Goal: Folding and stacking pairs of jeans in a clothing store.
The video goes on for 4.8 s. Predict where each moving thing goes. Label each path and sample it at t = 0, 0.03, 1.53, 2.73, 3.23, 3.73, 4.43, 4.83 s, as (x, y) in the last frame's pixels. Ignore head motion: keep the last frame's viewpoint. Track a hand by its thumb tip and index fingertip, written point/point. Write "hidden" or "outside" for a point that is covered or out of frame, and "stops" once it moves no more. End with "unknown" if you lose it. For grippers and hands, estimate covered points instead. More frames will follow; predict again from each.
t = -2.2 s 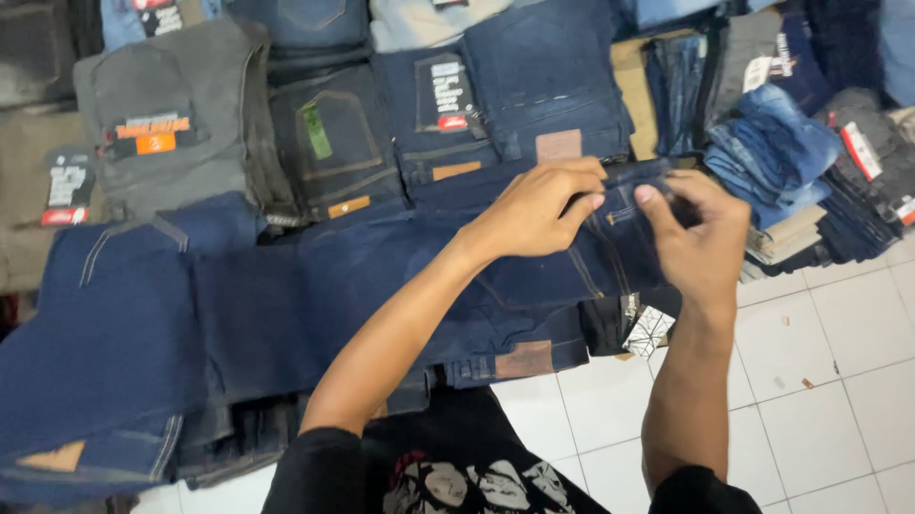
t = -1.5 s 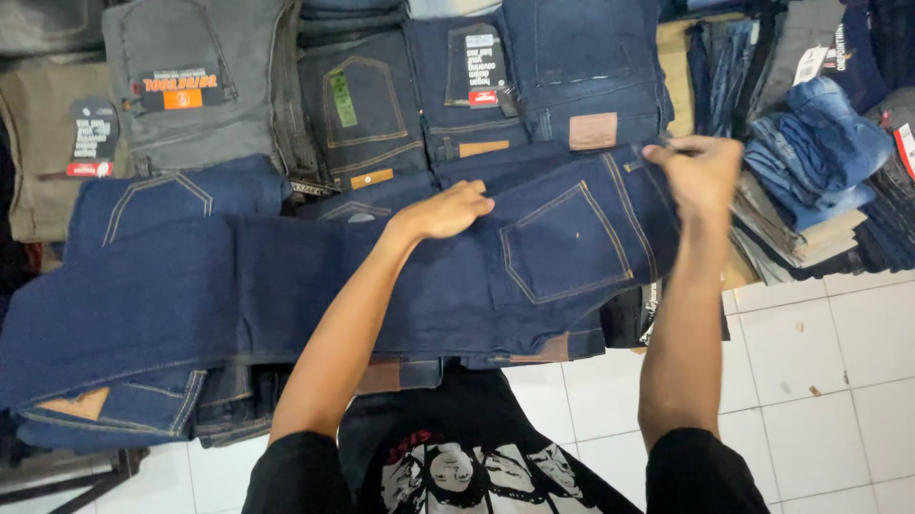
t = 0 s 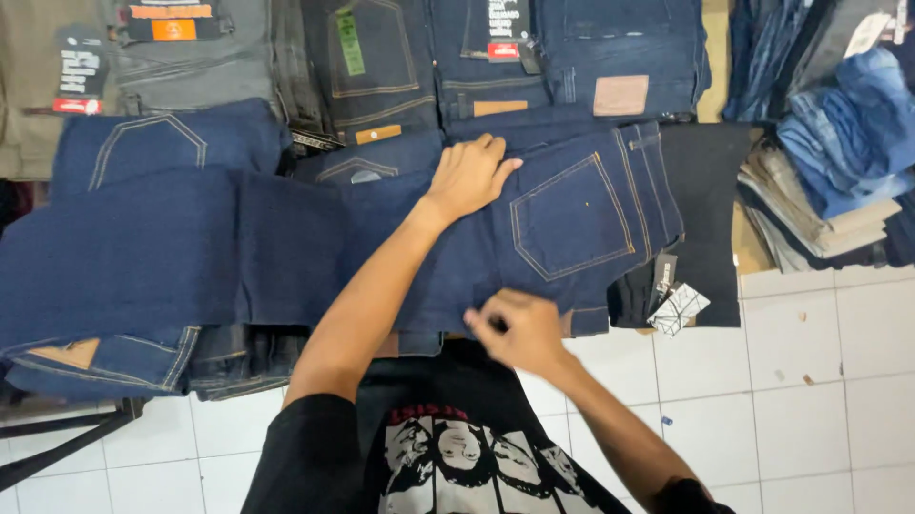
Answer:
dark blue jeans with a strawberry tag: (372, 250) (370, 254) (368, 262) (379, 237) (373, 236) (388, 225) (377, 231) (373, 232)
left hand: (515, 164)/(493, 168) (515, 165)/(494, 164) (475, 178)/(448, 187) (394, 137)/(337, 154) (208, 137)/(164, 169) (59, 213)/(45, 266) (53, 251)/(69, 255) (26, 324)/(60, 326)
right hand: (475, 304)/(495, 314) (479, 293)/(498, 308) (612, 172)/(629, 186) (651, 140)/(671, 144) (649, 138)/(664, 149) (597, 125)/(647, 114) (437, 302)/(428, 225) (462, 295)/(446, 243)

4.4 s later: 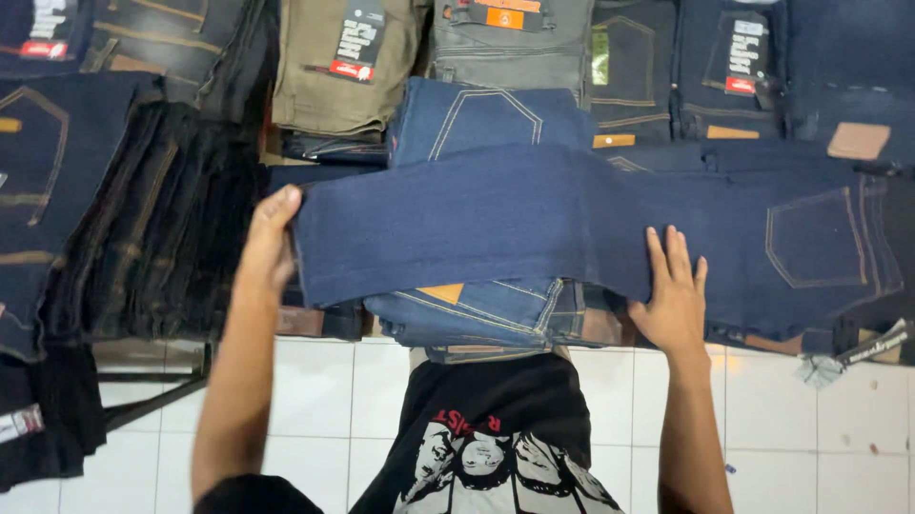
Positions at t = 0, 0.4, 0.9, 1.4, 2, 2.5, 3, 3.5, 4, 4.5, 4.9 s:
dark blue jeans with a strawberry tag: (612, 228) (621, 228) (583, 223) (575, 230) (626, 220) (603, 228) (571, 231) (572, 242) (715, 241) (716, 248) (722, 250)
left hand: (297, 192)/(302, 198) (297, 253)/(304, 261) (242, 194)/(250, 203) (636, 320)/(608, 260) (673, 297)/(689, 286) (731, 272)/(720, 212) (709, 203)/(708, 172) (796, 187)/(740, 169) outside outside outside
right hand: (630, 304)/(650, 232) (649, 302)/(661, 251) (736, 328)/(748, 303) (696, 311)/(698, 317) (713, 316)/(709, 290) (750, 219)/(769, 180) (814, 161)/(819, 183) (842, 176)/(838, 194) outside outside outside

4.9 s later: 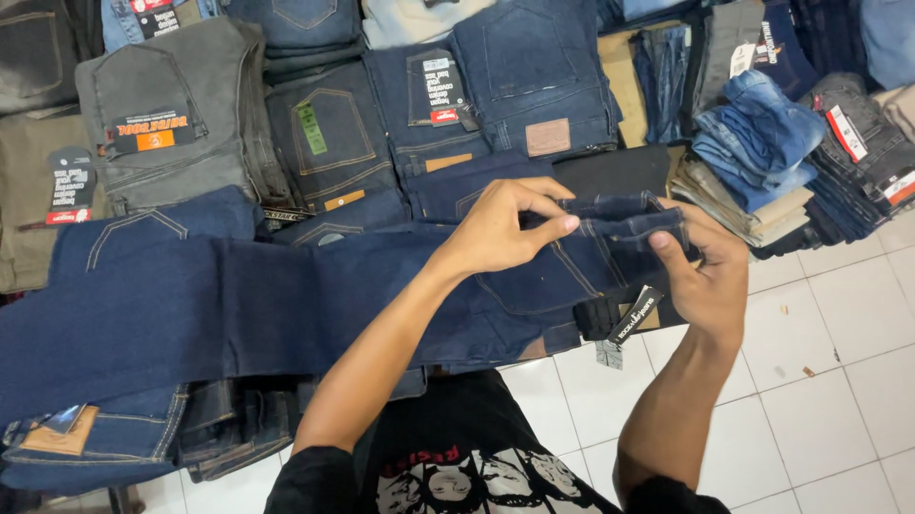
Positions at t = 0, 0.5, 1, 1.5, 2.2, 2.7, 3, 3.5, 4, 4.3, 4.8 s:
dark blue jeans with a strawberry tag: (350, 300) (365, 298) (363, 294) (369, 305) (363, 306) (364, 306) (364, 306) (361, 302) (356, 293) stops
left hand: (571, 225)/(573, 232) (582, 218)/(583, 228) (555, 189)/(548, 195) (556, 193)/(545, 201) (590, 205)/(566, 132) (579, 187)/(581, 153) (571, 194)/(576, 150) (592, 211)/(594, 170) (530, 186)/(521, 183) (492, 192)/(481, 189) (415, 198)/(405, 204)
right hand: (648, 228)/(651, 252) (636, 222)/(637, 248) (639, 296)/(673, 310) (624, 272)/(660, 276) (604, 258)/(649, 233) (617, 251)/(660, 232) (619, 259)/(665, 230) (614, 180)/(629, 181) (624, 152)/(626, 154) (612, 168)/(614, 171) (607, 169)/(610, 172)

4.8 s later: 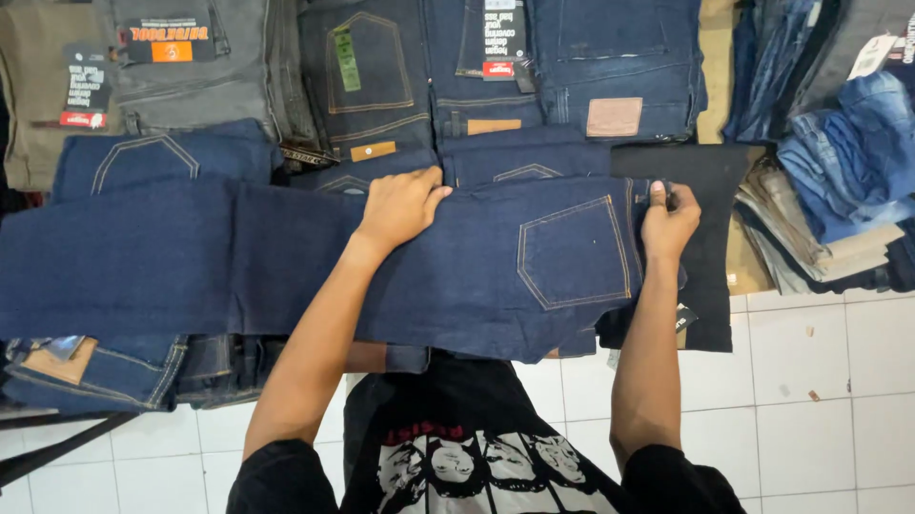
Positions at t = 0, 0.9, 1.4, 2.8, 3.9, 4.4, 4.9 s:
dark blue jeans with a strawberry tag: (365, 271) (365, 254) (353, 254) (323, 257) (306, 274) (341, 247) (318, 244)
left hand: (444, 189)/(432, 191) (459, 188)/(450, 185) (422, 183)/(413, 178) (122, 206)/(98, 217) (0, 215)/outside (17, 291)/(19, 306) outside
right hand: (658, 185)/(660, 189) (655, 164)/(673, 164) (523, 178)/(532, 167) (580, 178)/(581, 173) (586, 155)/(609, 173) (581, 133)/(597, 151) (555, 130)/(587, 139)

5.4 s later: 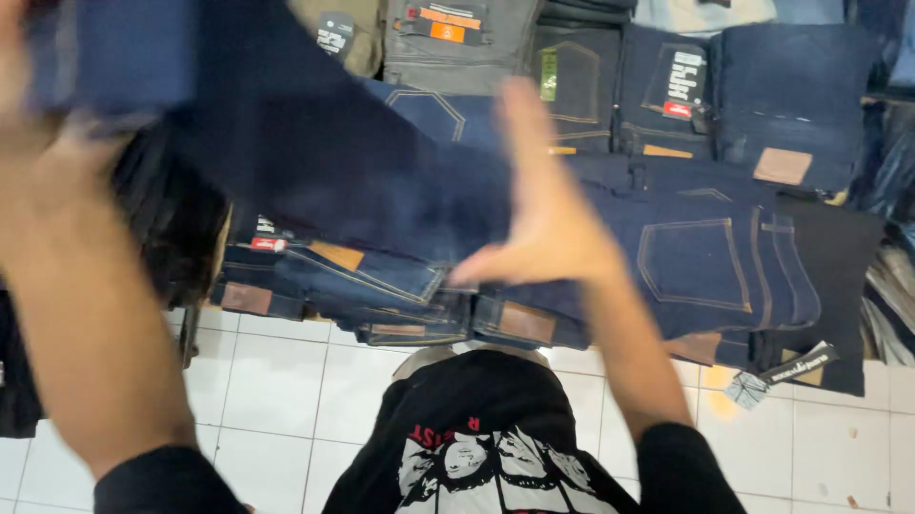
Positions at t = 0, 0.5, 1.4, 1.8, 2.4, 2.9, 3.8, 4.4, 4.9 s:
dark blue jeans with a strawberry tag: (493, 207) (574, 190) (604, 251) (619, 253) (632, 252) (630, 263) (598, 256) (601, 263) (644, 267)
right hand: (463, 252)/(527, 91) (476, 141)/(489, 137) (603, 268)/(627, 260) (482, 301)/(496, 294) (496, 294)/(499, 290) (492, 292)/(494, 293) (573, 240)/(639, 215) (753, 291)/(820, 326) (883, 314)/(881, 300)

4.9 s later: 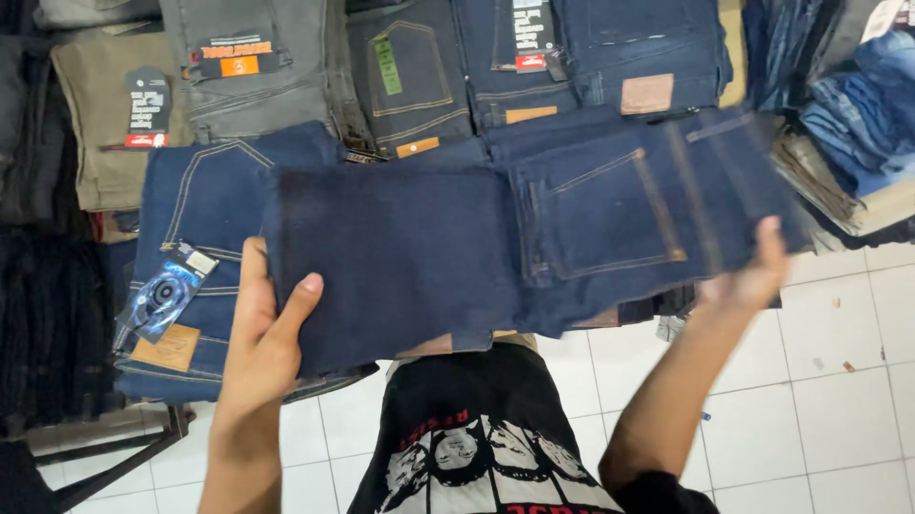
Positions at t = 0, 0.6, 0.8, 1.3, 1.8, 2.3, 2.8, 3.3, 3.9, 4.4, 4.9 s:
dark blue jeans with a strawberry tag: (518, 243) (526, 252) (516, 256) (518, 256) (522, 256) (520, 253) (524, 254) (515, 249) (289, 334) (15, 358) (156, 310)
left hand: (316, 281)/(304, 239) (392, 258)/(396, 242) (407, 250)/(394, 243) (440, 231)/(431, 199) (428, 206)/(415, 204) (426, 207)/(393, 219) (415, 201)/(401, 210) (427, 219)/(408, 232) (144, 468)/(143, 430) (15, 453)/(17, 451) (134, 389)/(131, 387)
right hand: (773, 223)/(772, 207) (421, 307)/(413, 296) (429, 325)/(410, 302) (568, 180)/(574, 162) (565, 140)/(586, 165) (570, 133)/(590, 146) (580, 131)/(589, 147) (577, 153)/(606, 174) (400, 124)/(398, 105) outside (140, 240)/(164, 224)

